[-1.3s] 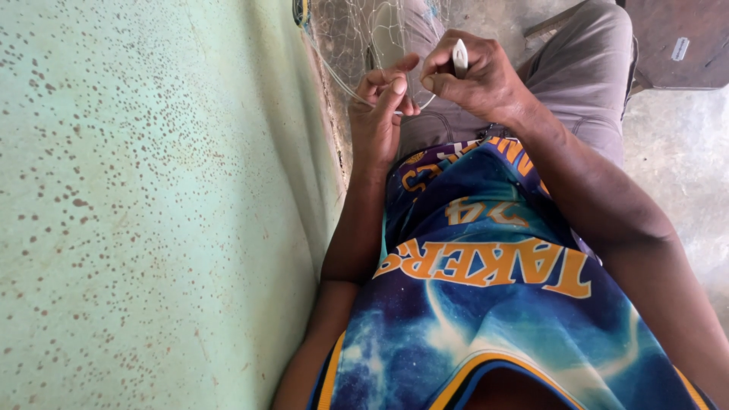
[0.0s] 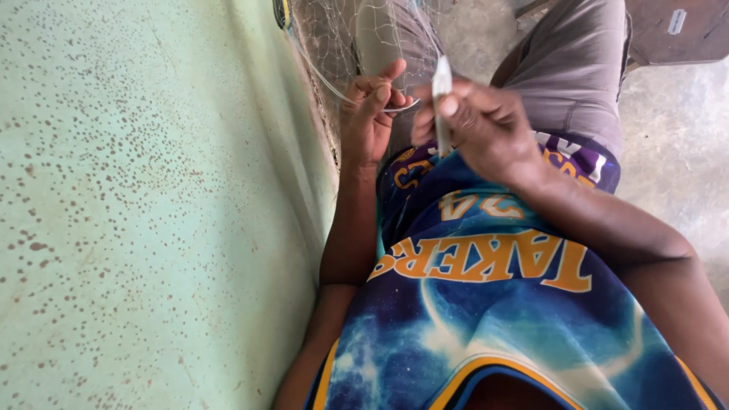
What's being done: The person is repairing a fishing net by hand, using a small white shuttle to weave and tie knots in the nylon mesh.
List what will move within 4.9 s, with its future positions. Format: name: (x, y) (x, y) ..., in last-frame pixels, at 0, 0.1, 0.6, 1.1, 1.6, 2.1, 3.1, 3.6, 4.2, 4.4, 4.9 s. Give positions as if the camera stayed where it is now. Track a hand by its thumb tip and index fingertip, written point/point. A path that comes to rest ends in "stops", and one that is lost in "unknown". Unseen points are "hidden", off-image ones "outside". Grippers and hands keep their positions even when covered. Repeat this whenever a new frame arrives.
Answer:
white netting shuttle: (442, 102) (428, 128) (419, 130) (427, 64) (462, 79) (535, 73) (532, 159) (567, 112) (515, 173) (453, 227) (434, 225)
nylon fishing net: (362, 48) (369, 43) (375, 41) (371, 38) (366, 43) (364, 48) (357, 52) (344, 44) (340, 43) (347, 41) (352, 42)
left hand: (386, 92)/(388, 88) (392, 92)/(393, 91) (389, 88)/(394, 83) (395, 86)/(391, 87) (399, 84)/(392, 92) (390, 81)/(388, 87) (381, 83)/(382, 91) (359, 85)/(355, 88) (362, 84)/(358, 87) (380, 86)/(366, 83) (381, 95)/(365, 95)
right hand: (446, 110)/(416, 95) (432, 120)/(406, 117) (413, 113)/(414, 116) (426, 69)/(430, 56) (464, 83)/(443, 58) (550, 67)/(514, 53) (533, 164)/(498, 161) (562, 121)/(514, 118) (498, 188)/(472, 182) (451, 231)/(431, 231) (429, 229)/(416, 232)

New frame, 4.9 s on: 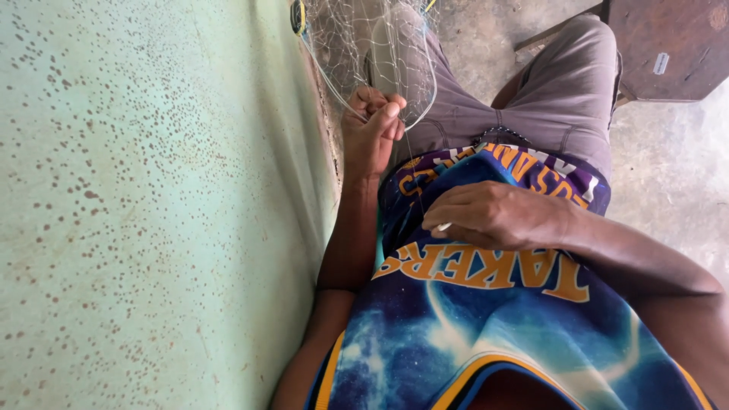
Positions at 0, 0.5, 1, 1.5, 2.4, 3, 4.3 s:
white netting shuttle: (442, 227) (519, 99) (209, 99) (425, 52) (431, 69) (417, 84) (399, 90)
nylon fishing net: (371, 55) (365, 49) outside (377, 39) stops
left hand: (395, 105)/(379, 104) (391, 95)/(369, 105) (402, 100)/(381, 112) (407, 97)/(392, 103) (402, 98)/(393, 102) (398, 98)/(390, 101) (405, 99)/(395, 101)
right hand: (437, 230)/(424, 232) (506, 125)/(486, 121) (229, 115)/(258, 129) (445, 59)/(415, 49) (454, 70)/(429, 49) (420, 86)/(423, 89) (398, 78)/(422, 93)

